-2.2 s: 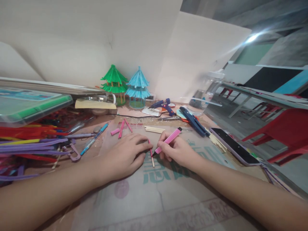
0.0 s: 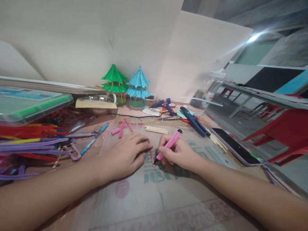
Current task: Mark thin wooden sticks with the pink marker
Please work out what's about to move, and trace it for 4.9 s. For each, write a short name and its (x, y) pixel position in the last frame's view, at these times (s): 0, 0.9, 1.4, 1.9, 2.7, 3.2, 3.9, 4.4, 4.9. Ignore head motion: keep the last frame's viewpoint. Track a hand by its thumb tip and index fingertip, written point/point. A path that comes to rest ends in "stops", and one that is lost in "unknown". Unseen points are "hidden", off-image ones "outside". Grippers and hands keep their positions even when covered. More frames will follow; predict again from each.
right hand: (154, 150)/(161, 150) (154, 153)/(162, 152) (156, 148)/(162, 149) (155, 144)/(160, 146) (154, 144)/(159, 147) (153, 147)/(159, 149) (153, 144)/(158, 147) (154, 144)/(159, 147) (153, 146)/(159, 148)

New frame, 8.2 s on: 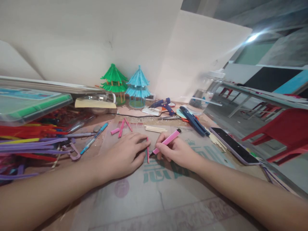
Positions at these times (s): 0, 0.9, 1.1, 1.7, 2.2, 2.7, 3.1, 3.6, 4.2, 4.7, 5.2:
pink marker: (167, 141) (166, 140) (166, 141) (166, 142) (165, 145) (165, 145) (165, 145) (167, 141) (171, 137) (167, 142) (170, 136)
thin wooden stick: (148, 151) (148, 151) (147, 151) (147, 151) (148, 151) (148, 150) (147, 151) (147, 151) (149, 152) (127, 127) hidden
left hand: (144, 152)/(152, 144) (144, 151)/(152, 144) (144, 152)/(152, 144) (144, 153)/(152, 145) (145, 152)/(152, 146) (145, 153)/(152, 145) (145, 152)/(152, 146) (144, 153)/(151, 144) (146, 162)/(151, 142) (131, 136)/(130, 120) (140, 132)/(144, 124)
right hand: (152, 146)/(158, 148) (153, 143)/(157, 146) (153, 145)/(158, 148) (152, 146)/(158, 147) (150, 149)/(157, 150) (151, 149)/(158, 150) (150, 149)/(157, 150) (153, 143)/(160, 146) (158, 133)/(157, 135) (156, 139)/(154, 140) (160, 133)/(158, 134)

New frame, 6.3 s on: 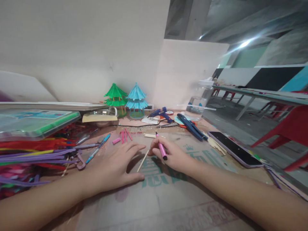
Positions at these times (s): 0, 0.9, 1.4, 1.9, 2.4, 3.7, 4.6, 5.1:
thin wooden stick: (143, 161) (132, 160) (143, 162) (143, 169) (140, 171) (143, 166) stops
left hand: (143, 175)/(144, 150) (126, 168)/(149, 159) (140, 165)/(154, 152) (144, 198)/(152, 156) (130, 190)/(151, 154) (142, 167)/(142, 164) (145, 172)/(145, 165) (144, 171)/(144, 165)

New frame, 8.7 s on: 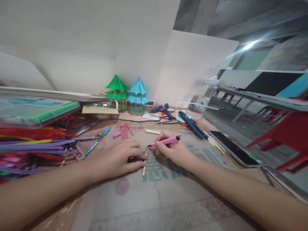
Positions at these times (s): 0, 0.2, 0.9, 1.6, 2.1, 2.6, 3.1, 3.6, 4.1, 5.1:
thin wooden stick: (145, 161) (145, 161) (145, 161) (145, 161) (145, 158) (144, 157) (146, 155) stops
left hand: (144, 163)/(145, 164) (144, 163)/(145, 163) (144, 163)/(145, 163) (144, 163)/(144, 163) (143, 170)/(144, 147) (141, 170)/(147, 148) (144, 169)/(149, 146) stops

